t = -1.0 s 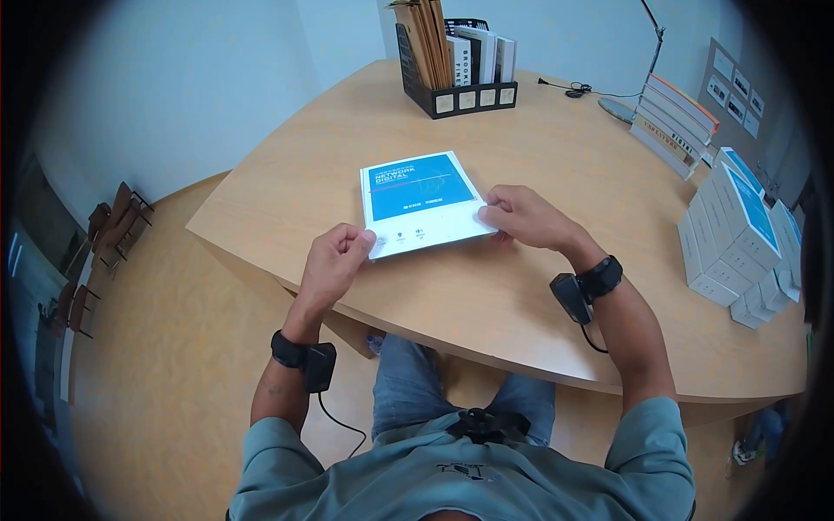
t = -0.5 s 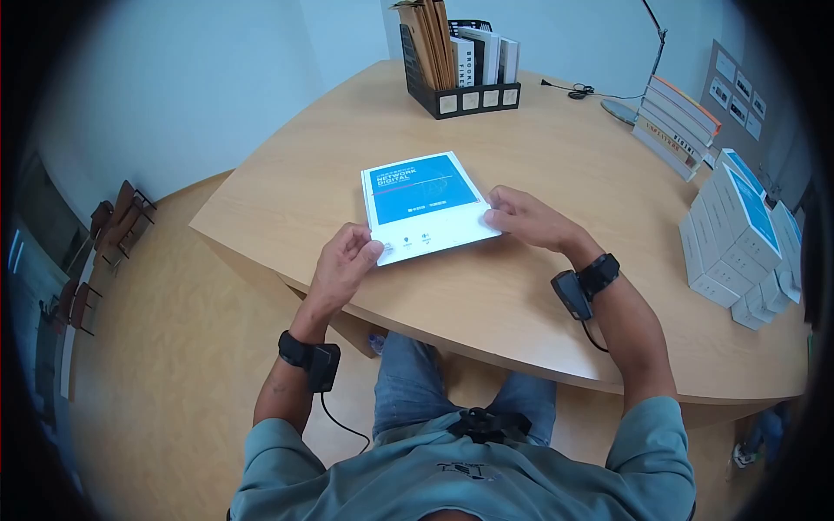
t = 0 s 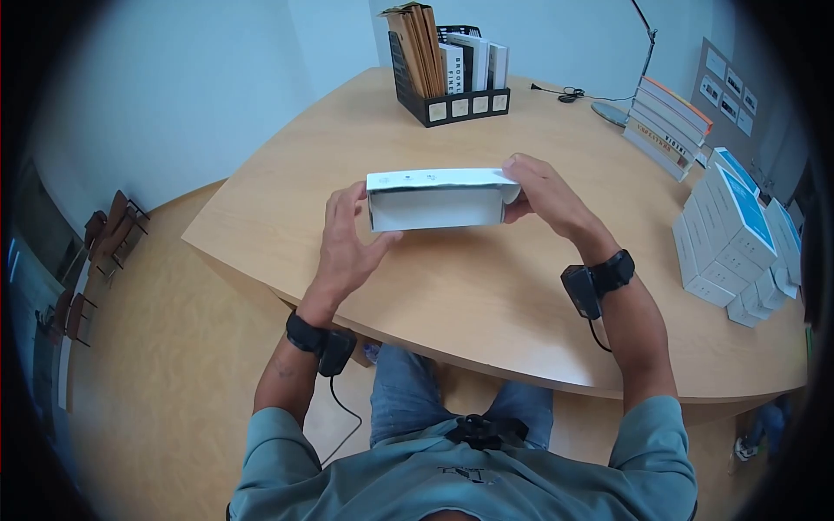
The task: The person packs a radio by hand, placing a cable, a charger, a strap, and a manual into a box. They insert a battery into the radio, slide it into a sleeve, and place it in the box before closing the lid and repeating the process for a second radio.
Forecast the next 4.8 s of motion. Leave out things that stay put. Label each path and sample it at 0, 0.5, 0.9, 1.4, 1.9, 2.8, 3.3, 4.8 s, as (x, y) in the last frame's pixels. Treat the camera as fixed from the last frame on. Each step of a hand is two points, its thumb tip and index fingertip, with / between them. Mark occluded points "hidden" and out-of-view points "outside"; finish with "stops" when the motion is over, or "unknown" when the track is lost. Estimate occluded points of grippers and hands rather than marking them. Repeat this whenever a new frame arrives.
white and blue cardboard box: (437, 202) (435, 173) (428, 172) (428, 173) (426, 173) (421, 172) (420, 174) (413, 174)
left hand: (392, 235)/(368, 179) (397, 194)/(368, 153) (393, 184)/(355, 132) (380, 181)/(359, 163) (360, 155)/(356, 138) (352, 118)/(351, 137) (356, 145)/(354, 123) (365, 180)/(363, 148)
right hand: (508, 160)/(500, 184) (512, 141)/(494, 138) (498, 146)/(484, 137) (487, 148)/(484, 122) (472, 158)/(473, 122) (461, 163)/(469, 117) (461, 164)/(466, 119) (462, 136)/(456, 135)

